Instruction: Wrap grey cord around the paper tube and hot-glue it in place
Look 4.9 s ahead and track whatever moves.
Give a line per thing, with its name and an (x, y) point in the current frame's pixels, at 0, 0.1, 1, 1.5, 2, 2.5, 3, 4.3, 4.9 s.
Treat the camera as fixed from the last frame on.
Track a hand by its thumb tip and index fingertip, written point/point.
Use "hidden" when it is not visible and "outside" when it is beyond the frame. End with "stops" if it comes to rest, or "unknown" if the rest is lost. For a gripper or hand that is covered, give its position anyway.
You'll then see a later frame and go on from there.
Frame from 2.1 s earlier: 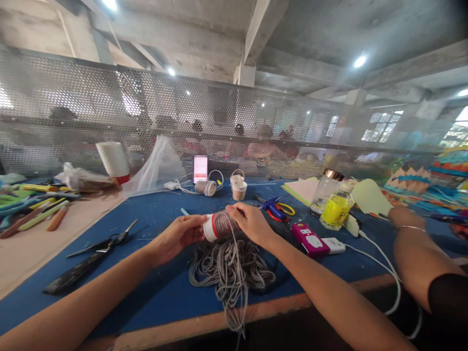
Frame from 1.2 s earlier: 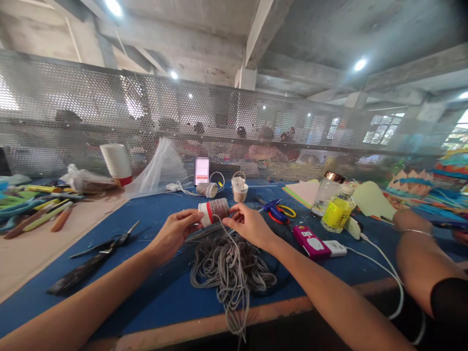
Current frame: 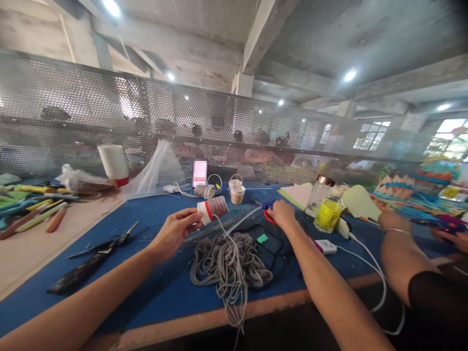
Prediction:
blue hot glue gun: (269, 208) (272, 202) (245, 193) (232, 207) (231, 210) (231, 211) stops
right hand: (270, 209)/(275, 207) (272, 203)/(278, 202) (239, 201)/(236, 205) (228, 218)/(229, 219) (226, 221)/(231, 221) (227, 223)/(232, 222) (227, 223)/(236, 225) (227, 224)/(240, 227) (227, 226)/(239, 227)

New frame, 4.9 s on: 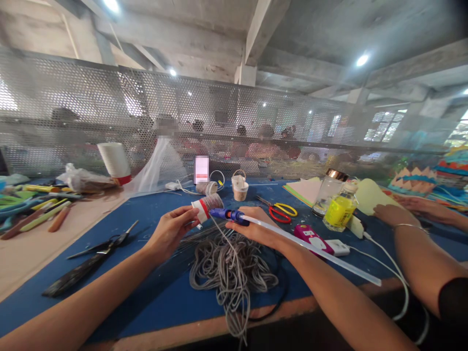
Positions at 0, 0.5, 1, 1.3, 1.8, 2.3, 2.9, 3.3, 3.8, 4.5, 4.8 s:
white and red paper tube wrapped in cord: (208, 208) (208, 208) (208, 208) (208, 207) (208, 210) (208, 210) (208, 210) (210, 210) (212, 211) (214, 215) (217, 220)
blue hot glue gun: (230, 214) (230, 215) (230, 216) (230, 215) (241, 196) (264, 186) (280, 191) (272, 204) stops
left hand: (199, 211)/(199, 210) (199, 210)/(199, 210) (199, 211)/(200, 210) (199, 210)/(199, 210) (198, 211)/(199, 211) (198, 211)/(199, 211) (197, 211)/(199, 211) (199, 213)/(201, 212) (202, 214)/(204, 212) (208, 216)/(210, 214) (211, 222)/(215, 219)
right hand: (228, 226)/(241, 227) (227, 226)/(240, 227) (227, 226)/(241, 228) (228, 227)/(239, 227) (236, 206)/(235, 212) (258, 189)/(259, 192) (280, 197)/(285, 194) (274, 209)/(279, 203) (233, 213)/(232, 215) (224, 221)/(222, 221) (224, 220)/(223, 219)

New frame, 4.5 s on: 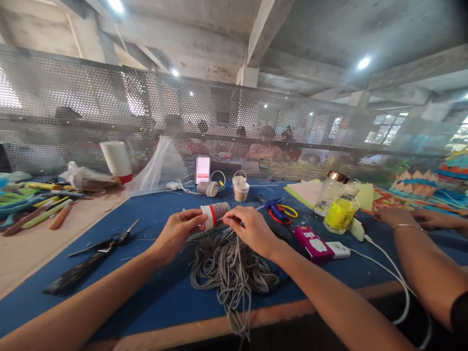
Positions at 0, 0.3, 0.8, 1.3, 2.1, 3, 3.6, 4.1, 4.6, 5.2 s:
white and red paper tube wrapped in cord: (215, 215) (218, 220) (221, 223) (222, 225) (224, 227) stops
left hand: (209, 216)/(211, 214) (212, 222)/(216, 219) (214, 225)/(218, 225) (216, 227)/(219, 228) stops

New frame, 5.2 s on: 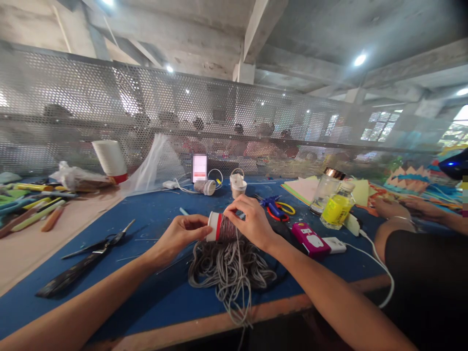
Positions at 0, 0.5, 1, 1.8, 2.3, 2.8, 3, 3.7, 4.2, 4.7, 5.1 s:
white and red paper tube wrapped in cord: (222, 228) (221, 228) (222, 228) (222, 229) (221, 228) (220, 222) (220, 221) (216, 218) (209, 209) stops
left hand: (212, 229)/(215, 229) (213, 229)/(215, 230) (212, 230)/(216, 230) (213, 230)/(216, 232) (213, 229)/(215, 230) (211, 225)/(213, 224) (210, 223)/(213, 224) (207, 220)/(208, 221) (200, 213)/(200, 213) stops
right hand: (227, 212)/(227, 215) (228, 212)/(228, 215) (227, 212)/(228, 216) (227, 213)/(227, 217) (228, 209)/(224, 211) (229, 210)/(227, 212) (229, 209)/(227, 211) (228, 210)/(228, 202) (249, 196)/(250, 197) (268, 206)/(275, 199) (272, 207)/(278, 204)

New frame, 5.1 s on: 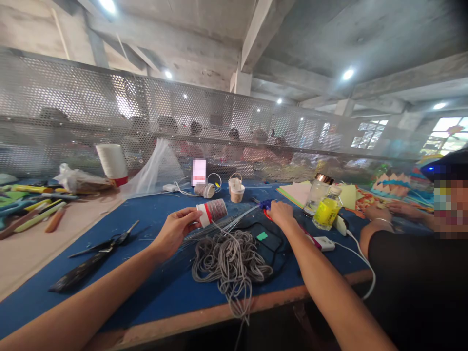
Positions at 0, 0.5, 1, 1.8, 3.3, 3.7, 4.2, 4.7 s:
blue hot glue gun: (266, 206) (274, 190) (251, 185) (232, 215) (232, 219) stops
right hand: (269, 209)/(274, 206) (273, 194)/(278, 193) (249, 192)/(245, 197) (229, 224)/(235, 227) (227, 228)/(239, 228) stops

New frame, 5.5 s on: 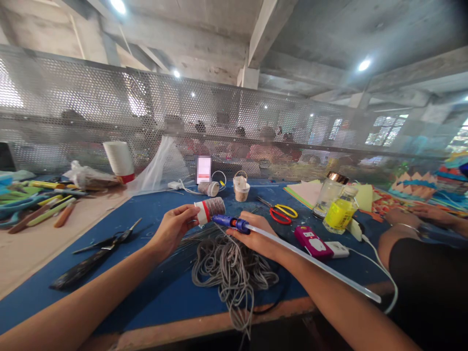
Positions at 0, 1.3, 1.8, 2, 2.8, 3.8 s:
blue hot glue gun: (233, 223) (233, 222) (234, 221) (235, 220) (232, 222) (287, 188)
right hand: (228, 232)/(240, 232) (229, 231)/(241, 231) (230, 230)/(242, 231) (230, 228)/(241, 230) (230, 231)/(238, 229) (279, 195)/(281, 192)

